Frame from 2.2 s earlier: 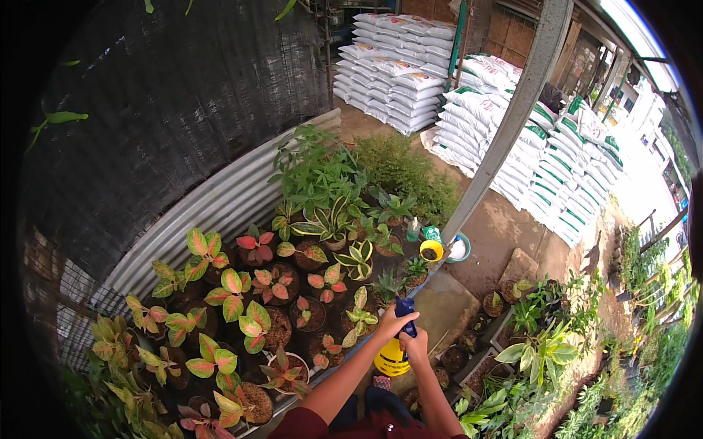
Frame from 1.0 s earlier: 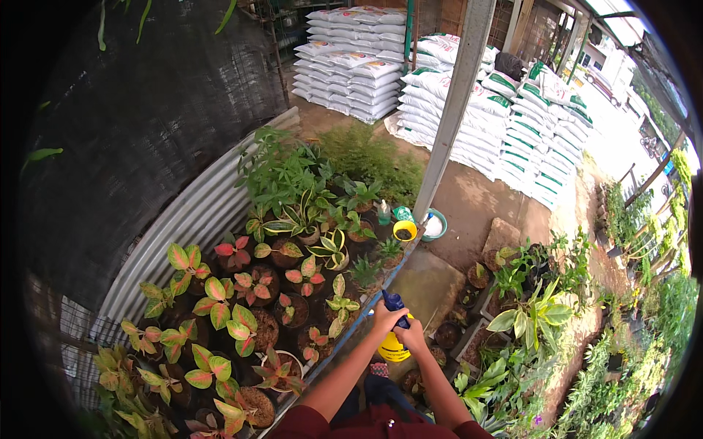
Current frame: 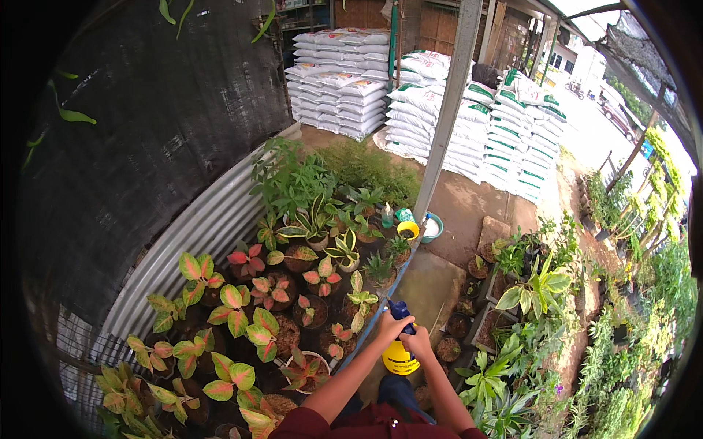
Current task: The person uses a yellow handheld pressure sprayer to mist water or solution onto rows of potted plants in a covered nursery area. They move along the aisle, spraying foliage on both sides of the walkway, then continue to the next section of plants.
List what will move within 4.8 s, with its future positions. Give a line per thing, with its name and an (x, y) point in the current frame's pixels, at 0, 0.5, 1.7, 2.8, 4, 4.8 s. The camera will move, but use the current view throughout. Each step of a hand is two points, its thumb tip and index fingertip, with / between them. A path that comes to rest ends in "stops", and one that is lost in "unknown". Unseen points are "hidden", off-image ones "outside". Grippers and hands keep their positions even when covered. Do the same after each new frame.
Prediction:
yellow pressure sprayer with blue pump head: (401, 344) (384, 331) (389, 354) (388, 356) (389, 381) (420, 349)
left hand: (412, 316)/(404, 314) (410, 313)/(397, 300) (406, 337)/(397, 328) (405, 337)/(396, 329) (404, 357)/(396, 355) (437, 329)/(427, 321)
right hand: (401, 335)/(403, 336) (388, 336)/(390, 338) (387, 357)/(389, 359) (388, 358)/(389, 360) (390, 376)/(391, 379) (420, 349)/(422, 350)

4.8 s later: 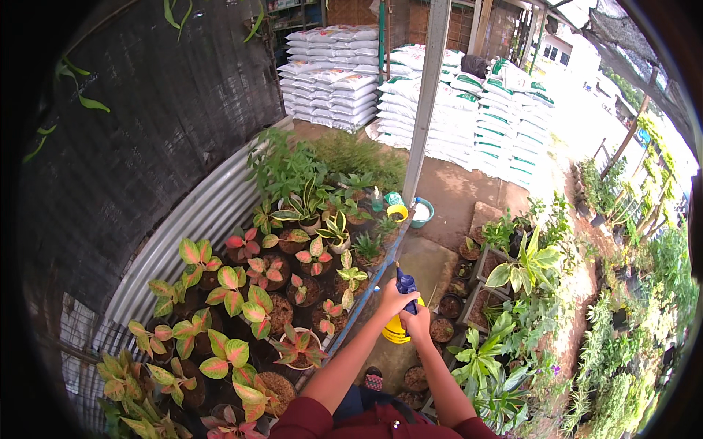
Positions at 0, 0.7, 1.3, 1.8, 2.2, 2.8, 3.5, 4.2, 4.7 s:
yellow pressure sprayer with blue pump head: (401, 313) (363, 293) (343, 303) (312, 244) (299, 245) (310, 237) (328, 243) (252, 259) (239, 306)
left hand: (417, 293)/(408, 286) (377, 274)/(366, 268) (354, 279)/(349, 279) (324, 231)/(314, 225) (312, 226)/(303, 222) (315, 218)/(309, 219) (325, 217)/(321, 222) (246, 236)/(232, 241) (216, 247)/(213, 258)
right hand: (401, 312)/(403, 314) (364, 294)/(366, 296) (342, 297)/(344, 299) (314, 253)/(317, 254) (300, 245)/(304, 248) (307, 236)/(311, 237) (322, 235)/(325, 236) (258, 260)/(259, 259) (257, 308)/(259, 309)

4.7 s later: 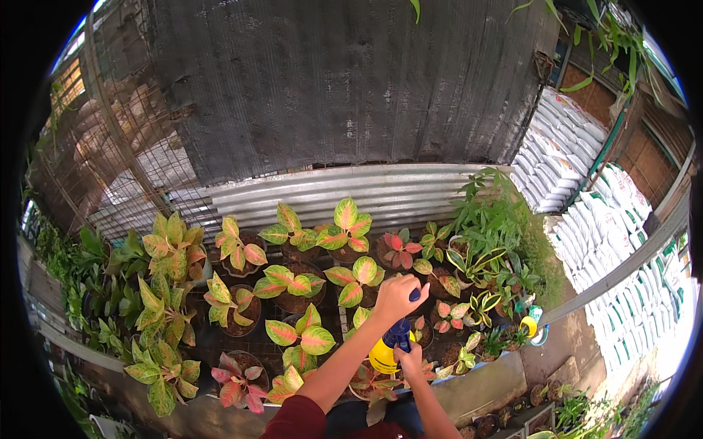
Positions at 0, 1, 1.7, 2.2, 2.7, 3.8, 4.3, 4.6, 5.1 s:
yellow pressure sprayer with blue pump head: (391, 345) (378, 348) (371, 322) (374, 370) (378, 346) (373, 373) (383, 385) (385, 354) (379, 368)
left hand: (428, 286)/(413, 291) (395, 315)/(393, 322) (400, 287)/(396, 292) (396, 325)/(390, 334) (403, 303)/(398, 312) (440, 288)/(427, 294) (422, 344)/(413, 347) (421, 320)/(412, 325) (405, 317)/(404, 327)
right hand: (396, 348)/(396, 350) (381, 349)/(383, 353) (377, 323)/(382, 328) (380, 356)/(382, 363) (384, 339)/(387, 346) (379, 361)/(382, 366) (388, 374)/(389, 377) (385, 352)/(389, 358) (380, 354)/(383, 360)

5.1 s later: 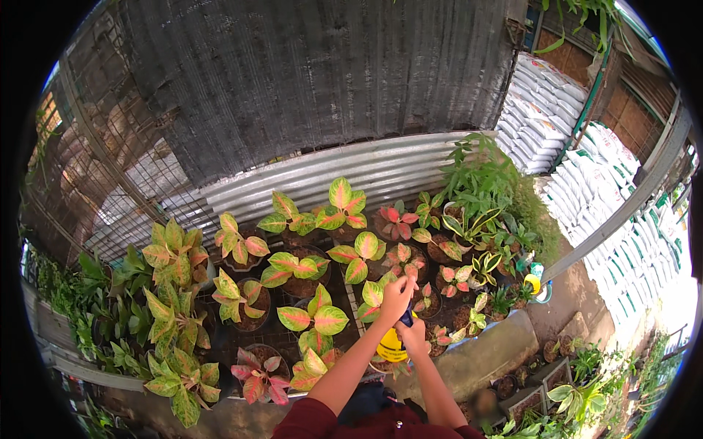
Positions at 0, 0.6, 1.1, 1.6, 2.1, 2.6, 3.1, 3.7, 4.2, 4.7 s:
yellow pressure sprayer with blue pump head: (397, 334) (394, 296) (408, 348) (411, 310) (426, 377) (430, 357) (384, 389) (335, 427) outside (329, 426)
left hand: (414, 278)/(414, 289) (423, 257)/(423, 266) (423, 290)/(424, 301) (446, 271)/(444, 281) (445, 326)/(444, 334) (461, 321)/(461, 323) (425, 368)/(424, 362) (388, 414)/(397, 420) (355, 423)/(360, 412) (358, 431)/(356, 425)
right hand: (395, 320)/(399, 325) (399, 300)/(405, 306) (407, 333)/(410, 336) (417, 312)/(423, 321) (424, 362)/(429, 366) (433, 356)/(434, 356) (391, 383)/(392, 387) (347, 422)/(346, 425) (326, 438)/(327, 438) (331, 429)/(330, 431)

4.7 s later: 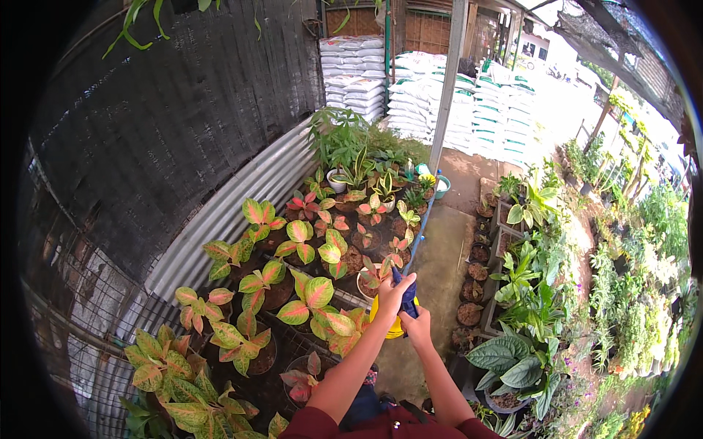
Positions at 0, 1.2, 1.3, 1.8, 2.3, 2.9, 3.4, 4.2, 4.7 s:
yellow pressure sprayer with blue pump head: (397, 308) (399, 311) (396, 326) (398, 294) (396, 328) (410, 278) (397, 331) (433, 267) (440, 290)
left hand: (413, 276)/(409, 281) (410, 273)/(408, 282) (407, 286)/(405, 294) (408, 261)/(407, 268) (406, 291)/(403, 301) (423, 247)/(420, 253) (408, 291)/(404, 305) (447, 235)/(441, 245) (446, 254)/(444, 265)
right hand: (402, 315)/(402, 319) (401, 309)/(403, 313) (399, 319)/(401, 324) (398, 298)/(400, 302) (397, 323)/(400, 327) (409, 283)/(411, 288) (400, 324)/(402, 329) (434, 270)/(436, 274) (440, 286)/(443, 289)

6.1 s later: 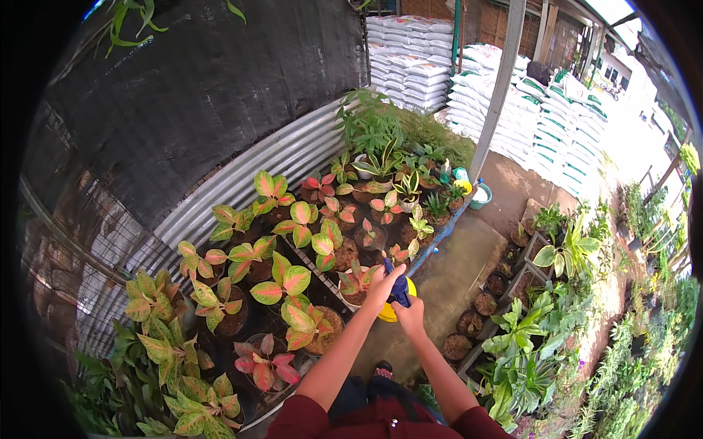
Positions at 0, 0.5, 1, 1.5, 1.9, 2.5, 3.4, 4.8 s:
yellow pressure sprayer with blue pump head: (394, 295) (394, 330) (328, 337) (205, 328) (225, 368) (185, 327) (193, 317) (228, 359)
left hand: (402, 267)/(399, 272) (403, 297)/(400, 308) (320, 301)/(325, 310) (201, 296)/(207, 293) (213, 335)/(221, 336) (174, 303)/(177, 299) (185, 299)/(189, 296) (217, 324)/(226, 328)
right hand: (394, 304)/(397, 308) (393, 330)/(396, 334) (326, 336)/(332, 340) (207, 323)/(211, 327) (222, 356)/(225, 362) (191, 327)/(195, 331) (200, 323)/(204, 327) (222, 348)/(227, 353)

